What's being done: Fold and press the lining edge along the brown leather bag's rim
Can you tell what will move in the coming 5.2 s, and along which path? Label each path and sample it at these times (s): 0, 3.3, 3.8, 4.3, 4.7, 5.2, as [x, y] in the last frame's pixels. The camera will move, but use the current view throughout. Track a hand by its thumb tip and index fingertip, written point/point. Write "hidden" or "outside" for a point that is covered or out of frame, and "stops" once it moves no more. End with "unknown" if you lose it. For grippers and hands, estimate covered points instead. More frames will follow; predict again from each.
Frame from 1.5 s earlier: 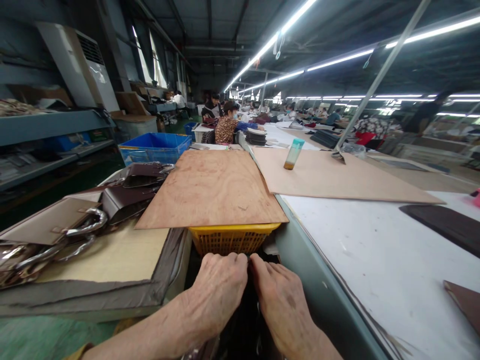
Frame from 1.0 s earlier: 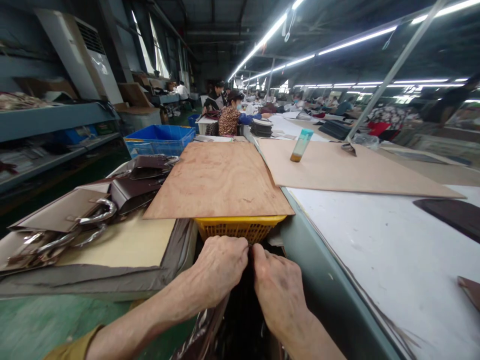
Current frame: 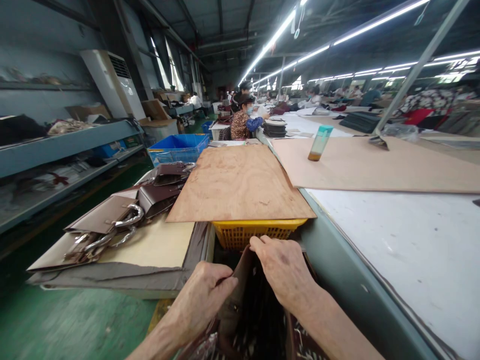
brown leather bag with lining: [255, 315] [248, 307] [258, 321] [269, 323] [273, 328] [277, 330]
left hand: [233, 279]/[220, 298] [235, 278]/[248, 267] [214, 294]/[236, 290] [244, 292]/[269, 266] [282, 293]/[278, 296] [282, 288]/[275, 293]

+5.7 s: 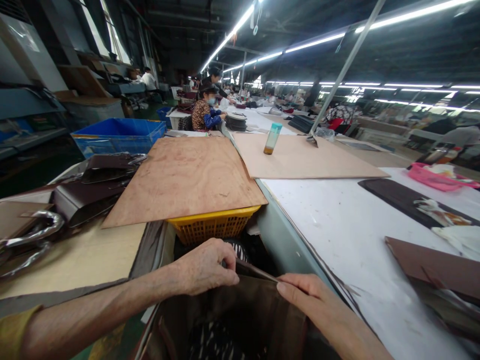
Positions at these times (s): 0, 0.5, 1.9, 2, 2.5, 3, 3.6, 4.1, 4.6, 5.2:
brown leather bag with lining: [223, 320] [222, 319] [226, 318] [225, 318] [216, 322] [208, 316] [208, 316] [211, 322] stops
left hand: [235, 280]/[231, 286] [233, 276]/[228, 284] [232, 263]/[230, 269] [232, 263]/[230, 269] [233, 269]/[234, 274] [212, 288]/[221, 271] [224, 269]/[214, 280] [228, 273]/[223, 285] [215, 289]/[221, 274] [221, 271]/[217, 286]
right hand: [274, 284]/[276, 308] [273, 284]/[282, 313] [275, 288]/[271, 293] [274, 287]/[274, 300] [261, 275]/[258, 288] [247, 267]/[250, 280] [246, 265]/[251, 281] [239, 268]/[237, 280] [239, 268]/[238, 278] [237, 274]/[236, 273]

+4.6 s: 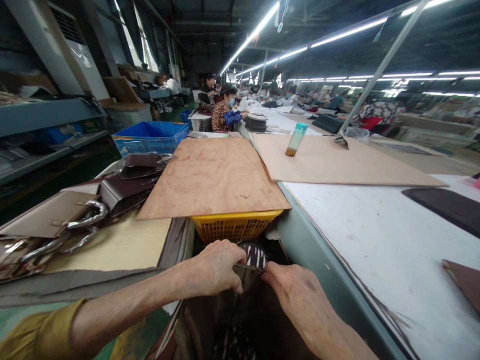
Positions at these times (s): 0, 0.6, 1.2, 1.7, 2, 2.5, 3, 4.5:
brown leather bag with lining: [236, 320] [239, 322] [245, 313] [242, 312] [241, 314] [238, 313] [239, 312] [246, 308]
left hand: [243, 293]/[249, 278] [249, 275]/[245, 289] [229, 295]/[246, 267] [235, 269]/[232, 273] [234, 267]/[235, 275] [233, 268]/[234, 277] [224, 273]/[235, 263] [238, 259]/[241, 267]
right hand: [266, 274]/[265, 285] [264, 280]/[263, 279] [266, 271]/[266, 281] [264, 269]/[262, 275] [258, 271]/[254, 273] [254, 265]/[253, 271] [236, 266]/[228, 268] [272, 276]/[282, 281]

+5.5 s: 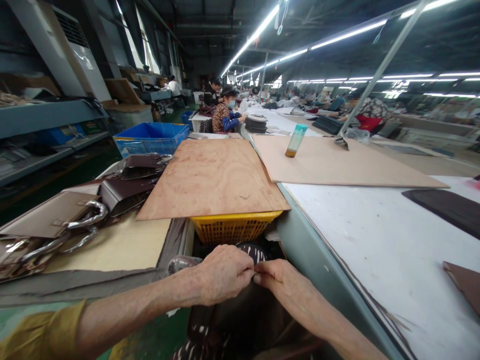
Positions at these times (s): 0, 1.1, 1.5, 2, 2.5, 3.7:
brown leather bag with lining: [247, 325] [240, 316] [237, 322] [232, 329] [226, 333] [218, 330]
left hand: [248, 273]/[246, 285] [228, 280]/[230, 280] [227, 288]/[231, 288] [224, 299]/[228, 298] [223, 301]/[229, 299] [215, 290]/[217, 297]
right hand: [256, 278]/[248, 285] [258, 281]/[273, 296] [250, 285]/[265, 301] [249, 293]/[265, 307] [234, 294]/[240, 315] [226, 288]/[232, 309]

